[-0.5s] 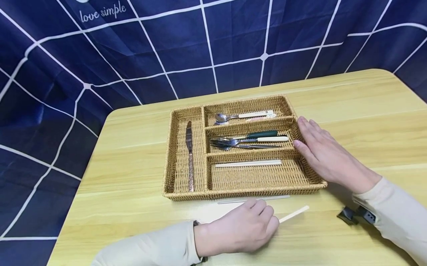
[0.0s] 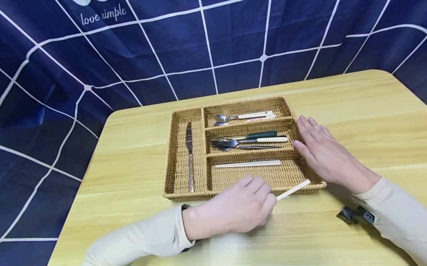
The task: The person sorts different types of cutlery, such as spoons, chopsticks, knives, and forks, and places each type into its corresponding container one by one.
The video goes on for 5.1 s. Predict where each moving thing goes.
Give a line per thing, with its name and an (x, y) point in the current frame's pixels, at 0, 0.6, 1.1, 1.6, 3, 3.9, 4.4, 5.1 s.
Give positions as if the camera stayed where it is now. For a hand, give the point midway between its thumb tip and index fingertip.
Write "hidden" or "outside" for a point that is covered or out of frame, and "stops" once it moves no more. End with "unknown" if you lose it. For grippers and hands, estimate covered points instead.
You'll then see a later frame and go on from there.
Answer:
white chopstick: (287, 194) (277, 168) (268, 169) (263, 166) (248, 167) (248, 167) (248, 167) hidden
white chopstick: (256, 198) (256, 198) (256, 198) (256, 198) (256, 198) (271, 209) (289, 225) (287, 175)
left hand: (274, 206) (263, 176) (254, 173) (249, 170) (259, 210) (266, 222) (278, 231) (279, 180)

